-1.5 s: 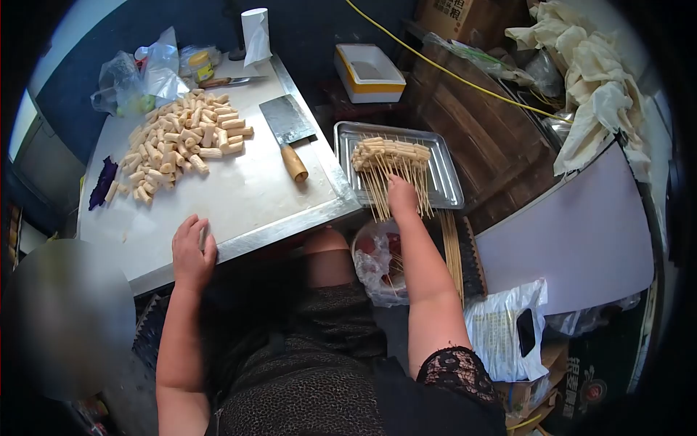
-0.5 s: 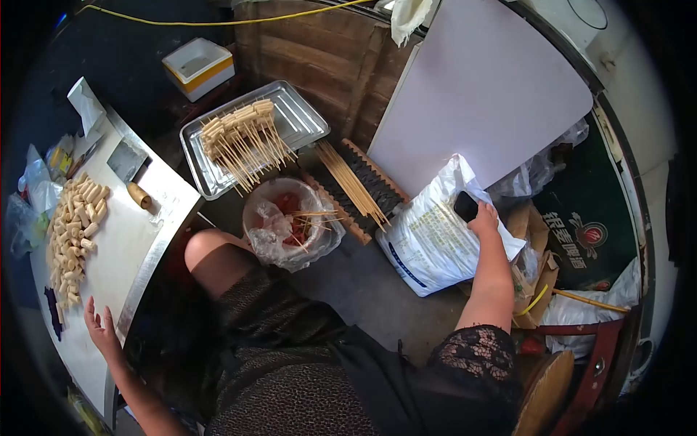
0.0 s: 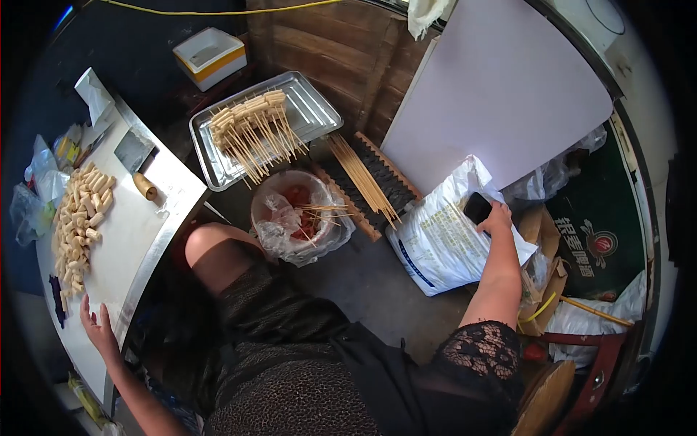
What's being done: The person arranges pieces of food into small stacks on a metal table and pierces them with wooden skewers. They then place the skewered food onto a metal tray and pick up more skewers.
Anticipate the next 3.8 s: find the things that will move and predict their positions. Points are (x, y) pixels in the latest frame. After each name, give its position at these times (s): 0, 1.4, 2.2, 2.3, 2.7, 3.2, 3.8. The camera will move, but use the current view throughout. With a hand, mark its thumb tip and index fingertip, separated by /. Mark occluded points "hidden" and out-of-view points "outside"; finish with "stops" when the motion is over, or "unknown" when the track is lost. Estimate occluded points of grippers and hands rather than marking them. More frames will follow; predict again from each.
bunch of wooden skewers: hidden hidden (165, 269) (168, 268) (168, 306) (146, 274) (147, 281)
small stack of beige food rolls: hidden hidden (77, 276) (79, 276) (104, 296) stops
left hand: (98, 307)/(85, 297) (100, 305)/(88, 293) (82, 271)/(71, 269) (84, 274)/(76, 271) (111, 298)/(99, 287) (117, 315)/(87, 298) (121, 306)/(91, 285)
right hand: (479, 232)/(491, 203) (381, 184)/(384, 190) (200, 316)/(206, 327) (200, 313)/(206, 324) (198, 326)/(205, 334) (179, 307)/(185, 315) (182, 312)/(187, 320)

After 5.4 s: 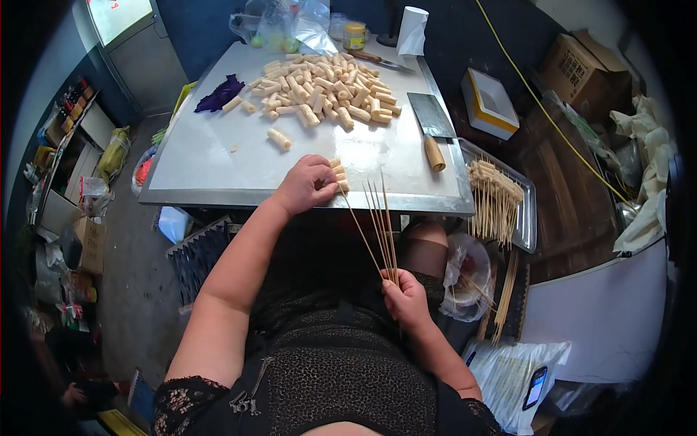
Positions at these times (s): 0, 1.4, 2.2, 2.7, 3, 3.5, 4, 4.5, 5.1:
bunch of wooden skewers: (384, 234) (371, 195) (391, 227) (399, 232) (389, 216) (369, 197) (519, 195) (509, 201) (501, 213)
small stack of beige food rolls: (339, 177) (347, 169) (344, 179) (344, 179) (342, 177) (342, 175) (502, 156) (492, 176) hidden
wooden skewer: (362, 231) (358, 210) (361, 244) (361, 245) (360, 244) (350, 227) (496, 186) hidden hidden
wooden skewer: hidden hidden (369, 228) (369, 232) (363, 225) (358, 220) (503, 188) hidden hidden
left hand: (334, 187)/(331, 181) (318, 172)/(316, 166) (342, 186)/(340, 178) (341, 186)/(339, 179) (340, 187)/(339, 182) (342, 187)/(341, 181) (338, 180)/(332, 157) (341, 181)/(337, 161) (330, 115)/(315, 95)
right hand: (385, 281)/(381, 275) (372, 240)/(366, 233) (389, 269)/(385, 262) (389, 272)/(387, 265) (381, 262)/(377, 254) (365, 239)/(360, 230) (496, 222)/(494, 215) (498, 215)/(497, 220) (501, 240)/(495, 241)

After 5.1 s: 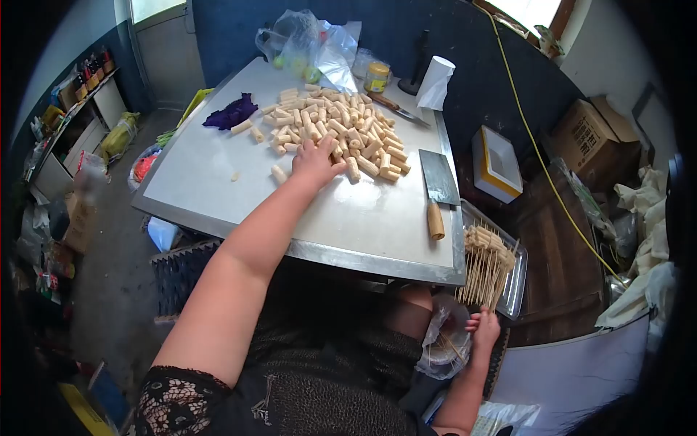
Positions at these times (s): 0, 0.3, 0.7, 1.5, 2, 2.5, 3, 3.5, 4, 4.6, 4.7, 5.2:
bunch of wooden skewers: (490, 283) (472, 280) (360, 202) (350, 195) (391, 190) (346, 204) (375, 210) (349, 245) (360, 289) (366, 289) (366, 286) (355, 246)
small stack of beige food rolls: (330, 155) (328, 184) (331, 220) (328, 215) (332, 218) (329, 221) (334, 228) (331, 226) (330, 232) (334, 227) stops
beige food roll: (279, 174) (279, 174) (279, 174) (285, 183) (329, 202) (324, 205) (334, 212) stops
wooden skewer: hidden hidden hidden hidden hidden hidden hidden hidden (348, 288) (347, 285) (347, 283) (340, 260)
left hand: (339, 163)/(327, 139) (322, 191)/(327, 182) (333, 237)/(338, 195) (280, 183)/(284, 171) (328, 224)/(326, 207) (316, 192)/(316, 186) (328, 249)/(330, 232) (330, 250)/(323, 202) (325, 248)/(328, 220) (326, 239)/(324, 233) stops
right hand: (486, 310)/(480, 310) (459, 312)/(454, 305) (360, 245)/(366, 229) (348, 243)/(352, 230) (367, 229)/(368, 223) (347, 245)/(347, 234) (369, 253)/(365, 243) (349, 277)/(353, 254) (363, 333)/(356, 325) (360, 328)/(358, 320) (359, 325)/(356, 316) (346, 286)/(343, 280)

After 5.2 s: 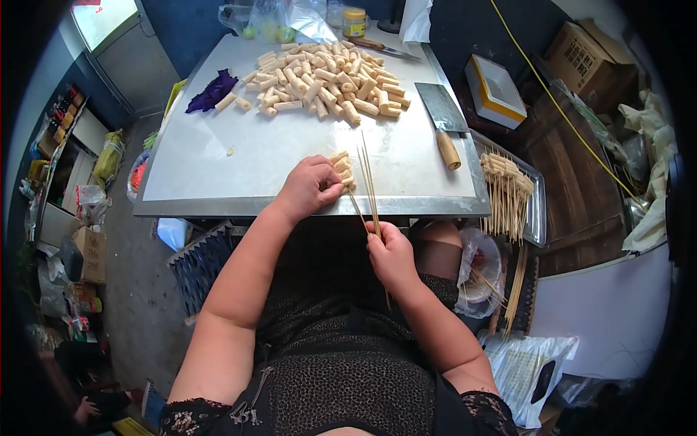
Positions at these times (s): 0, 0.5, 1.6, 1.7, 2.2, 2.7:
bunch of wooden skewers: (370, 191) (362, 189) (395, 224) (394, 218) (367, 186) (384, 200)
wooden skewer: (357, 208) (352, 210) (368, 245) (368, 245) (364, 241) (363, 218)
wooden skewer: hidden hidden (376, 233) (375, 231) (359, 207) (370, 212)
left hand: (338, 187)/(334, 184) (313, 175)/(312, 168) (344, 191)/(337, 179) (344, 192)/(338, 182) (344, 190)/(340, 181) (326, 167)/(309, 150)
right hand: (370, 235)/(366, 229) (367, 230)/(360, 225) (395, 270)/(390, 262) (393, 268)/(387, 259) (374, 232)/(370, 222) (381, 254)/(376, 234)

